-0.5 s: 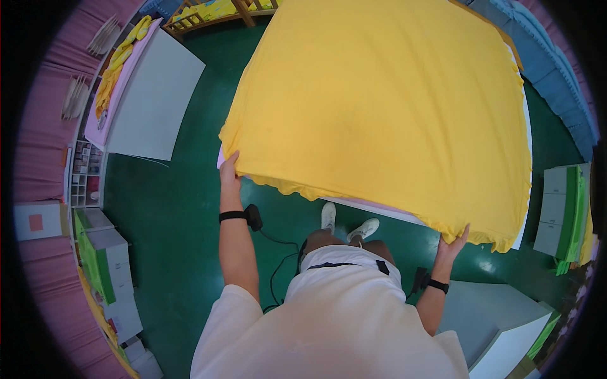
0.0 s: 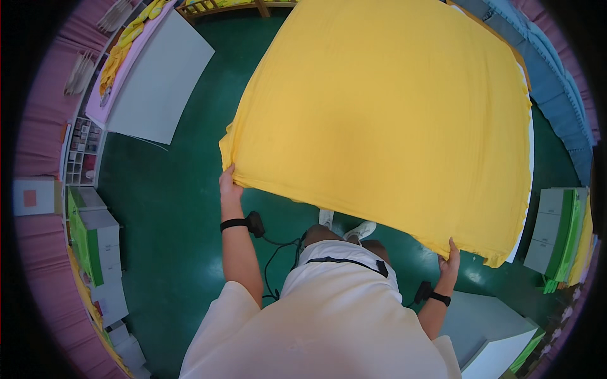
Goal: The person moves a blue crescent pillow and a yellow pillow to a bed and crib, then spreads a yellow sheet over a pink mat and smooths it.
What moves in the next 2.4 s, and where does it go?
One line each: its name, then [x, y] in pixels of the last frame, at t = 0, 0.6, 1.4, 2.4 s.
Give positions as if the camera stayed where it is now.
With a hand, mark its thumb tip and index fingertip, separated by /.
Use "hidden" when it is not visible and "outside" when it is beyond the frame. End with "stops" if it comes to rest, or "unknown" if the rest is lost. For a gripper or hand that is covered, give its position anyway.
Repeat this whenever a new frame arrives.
large yellow sheet: [381, 120] [375, 126] [405, 122] [426, 120]
left hand: [232, 159]/[233, 155] [217, 151]/[216, 152] [234, 166]/[227, 163] [276, 170]/[273, 168]
right hand: [452, 235]/[450, 232] [451, 238]/[451, 232] [476, 242]/[487, 248] [490, 252]/[487, 251]

